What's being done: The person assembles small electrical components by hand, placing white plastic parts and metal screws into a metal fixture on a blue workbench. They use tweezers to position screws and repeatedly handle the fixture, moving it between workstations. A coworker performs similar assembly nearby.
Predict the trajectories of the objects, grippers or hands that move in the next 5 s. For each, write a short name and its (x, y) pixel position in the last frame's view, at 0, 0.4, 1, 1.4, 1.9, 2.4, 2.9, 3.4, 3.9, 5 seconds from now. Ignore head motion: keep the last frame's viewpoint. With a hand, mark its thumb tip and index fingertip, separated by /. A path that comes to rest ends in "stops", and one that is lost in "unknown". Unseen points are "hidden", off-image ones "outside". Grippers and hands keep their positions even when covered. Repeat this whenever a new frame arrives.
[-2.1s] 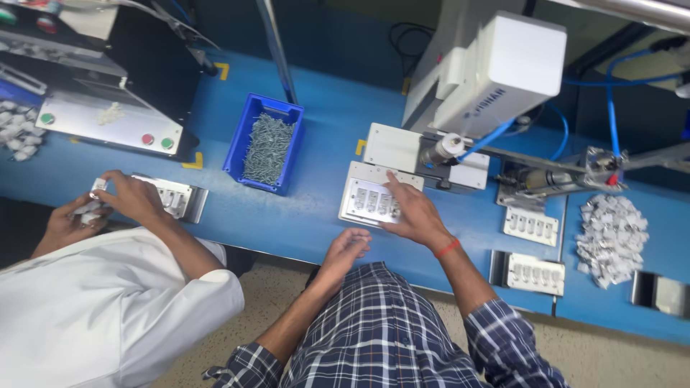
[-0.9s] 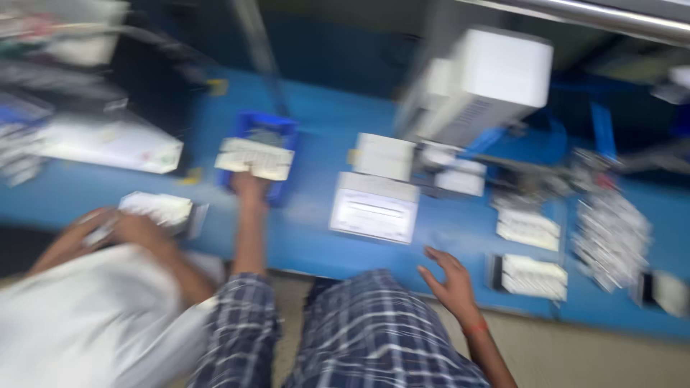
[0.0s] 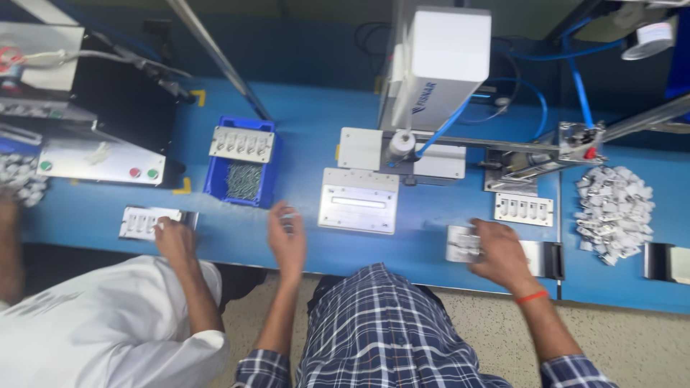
five-slot metal fixture plate: (474, 245) (352, 203) (347, 192) stops
five-slot metal fixture plate: (150, 223) (150, 223) (150, 223) (150, 223) (291, 229) (291, 222) (393, 219) (460, 203) (484, 198) (484, 198)
left hand: (298, 215)/(285, 202) (336, 237)/(317, 211) (339, 241)/(323, 204) (337, 239)/(314, 203) (327, 252)/(293, 222) (278, 225)/(251, 217) (355, 238)/(354, 223) (293, 221)/(297, 217) (247, 153)/(246, 143) (227, 152)/(244, 141)
right hand: (471, 265)/(472, 221) (357, 221)/(354, 182) (351, 221)/(357, 173) (422, 175)/(437, 155) (430, 86)/(429, 56) (398, 227)/(394, 214) (365, 244)/(362, 212) (439, 213)/(428, 192) (389, 260)/(404, 222) (399, 252)/(414, 212)

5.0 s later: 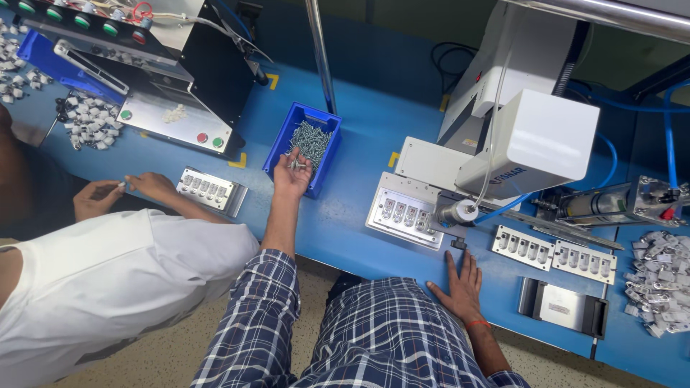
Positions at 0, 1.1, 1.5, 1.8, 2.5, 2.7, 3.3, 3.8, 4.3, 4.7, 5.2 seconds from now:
handful of metal screws: (296, 164) (291, 149) (297, 153) (322, 185) (418, 254) (418, 258) (412, 263) (414, 254) (414, 256) (414, 257) (423, 262)
left hand: (281, 145)/(299, 139) (287, 129)/(299, 126) (290, 138)/(303, 134) (318, 171)/(325, 170) (419, 250)/(423, 250) (422, 255)/(425, 253) (427, 269)/(433, 266) (423, 254)/(429, 255) (425, 257)/(431, 254) (424, 258)/(429, 254) (428, 262)/(434, 261)
right hand: (422, 280)/(446, 245) (419, 275)/(445, 241) (418, 276)/(444, 242) (427, 283)/(446, 253) (424, 266)/(431, 252) (430, 266)/(434, 256) (438, 271)/(437, 261) (485, 251)/(488, 244) (476, 245)/(475, 239) (477, 243)/(482, 235) (451, 269)/(452, 262)

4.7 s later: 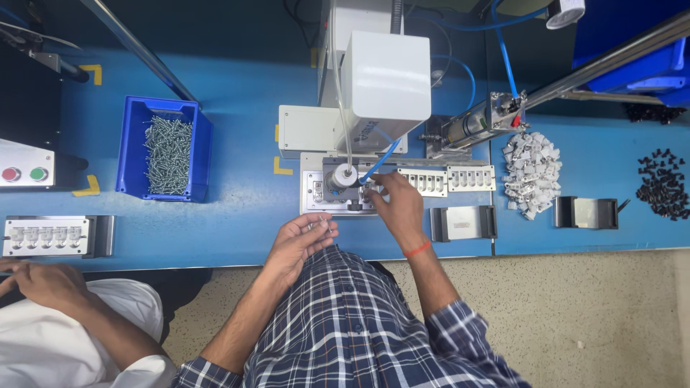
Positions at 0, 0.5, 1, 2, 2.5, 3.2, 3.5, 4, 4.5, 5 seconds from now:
handful of metal screws: (315, 226) (325, 228) (311, 231) (323, 240) (298, 233) (277, 244) (285, 237) (288, 234) (276, 235) (272, 233)
left hand: (324, 224)/(330, 218) (330, 227)/(336, 223) (320, 229)/(324, 226) (332, 238)/(338, 244) (301, 230)/(310, 220) (284, 242)/(293, 228) (290, 240)/(294, 222) (295, 231)/(298, 221) (282, 236)/(287, 225) (276, 235)/(280, 224)
right hand: (369, 192)/(372, 183) (348, 228)/(347, 221) (371, 193)/(372, 187) (340, 244)/(337, 230) (325, 200)/(324, 191) (301, 199)/(302, 192) (290, 241)/(289, 229) (302, 233)/(300, 226) (302, 200)/(301, 192) (299, 200)/(301, 193)

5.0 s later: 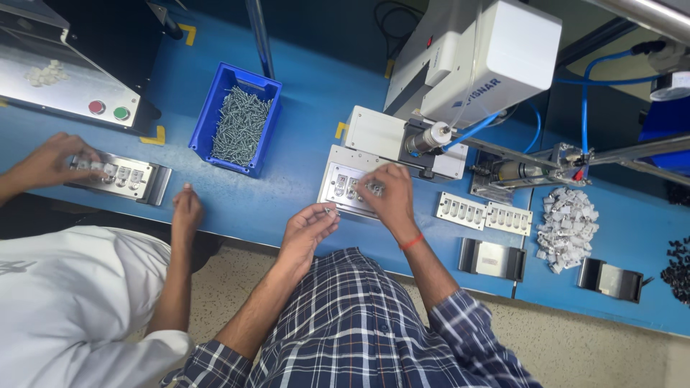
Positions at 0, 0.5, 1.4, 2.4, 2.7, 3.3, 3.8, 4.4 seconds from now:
handful of metal screws: (327, 212) (340, 217) hidden hidden hidden hidden hidden hidden
left hand: (331, 215)/(335, 206) (337, 217)/(344, 213) (304, 210)/(310, 206) (309, 205)/(316, 201) (284, 182)/(289, 176) (274, 176)/(263, 167) (315, 221)/(312, 216) (340, 237)/(337, 231)
right hand: (358, 189)/(363, 183) (349, 219)/(347, 210) (346, 183)/(347, 181) (345, 185)/(348, 180) (345, 195)/(355, 185) (382, 252)/(391, 266) (393, 238)/(388, 252) (410, 262)/(405, 270)

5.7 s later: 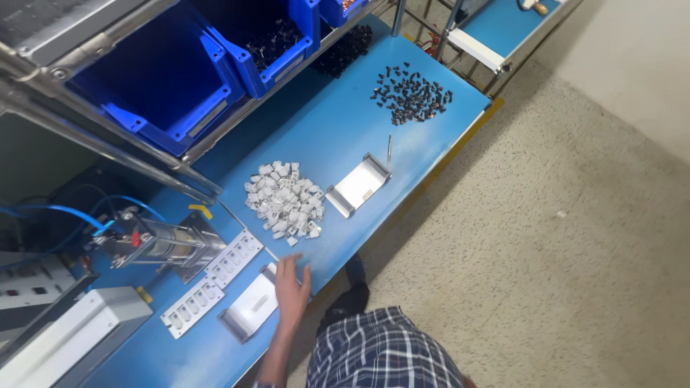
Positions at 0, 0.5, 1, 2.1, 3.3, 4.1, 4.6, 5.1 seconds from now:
five-slot metal fixture plate: (234, 258) (234, 258) (234, 258) (234, 258) (262, 234) (282, 213) (379, 164) (385, 158)
black tweezers: (389, 152) (389, 152) (412, 151) (424, 130) (422, 128) (420, 135) (417, 139) (416, 145)
left hand: (308, 267)/(300, 256) (327, 199)/(327, 188) (365, 160)/(351, 161) (322, 203)/(321, 203) (278, 196)/(241, 181) (309, 185)/(281, 170) (401, 155)/(382, 132) (411, 148)/(389, 125)
right hand: (440, 342)/(441, 350) (462, 159)/(461, 153) (433, 100)/(423, 98) (435, 104)/(431, 93) (421, 120)/(419, 106) (422, 122)/(420, 108) (427, 121)/(425, 109) (433, 115)/(431, 105)

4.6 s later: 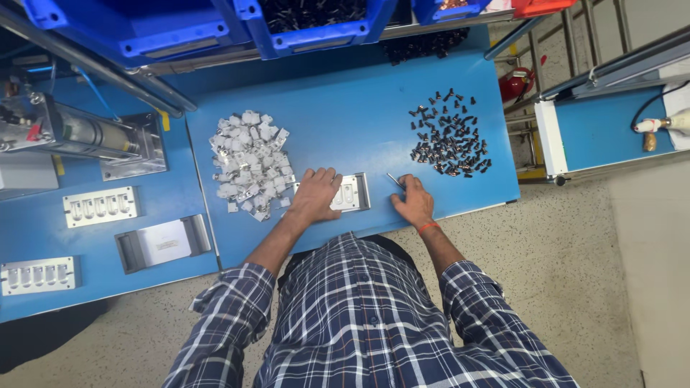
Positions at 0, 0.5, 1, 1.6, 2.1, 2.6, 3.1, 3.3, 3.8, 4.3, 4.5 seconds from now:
black tweezers: (396, 182) (401, 185) (427, 152) (425, 157) (390, 199) (354, 211) (355, 211) (360, 211) (363, 203) (368, 196) (398, 178)
small white plastic part: hidden hidden hidden (274, 208) (289, 214) (336, 214) (337, 214) (341, 210) (340, 210) (341, 201) (312, 195)
left hand: (336, 215)/(335, 179) (351, 215)/(349, 176) (328, 206)/(315, 191) (288, 206)/(266, 194) (297, 216)/(286, 202) (335, 219)/(341, 196) (339, 217)/(336, 191) (344, 222)/(342, 197) (346, 218)/(344, 199) (346, 211)/(344, 193) (322, 199)/(314, 186)
right hand: (392, 194)/(401, 180) (401, 194)/(408, 181) (424, 160)/(428, 148) (417, 159)/(417, 152) (378, 204)/(375, 195) (344, 218)/(338, 206) (347, 219)/(343, 204) (342, 223)/(342, 184) (365, 203)/(368, 198) (362, 197)/(359, 194) (388, 180)/(392, 175)

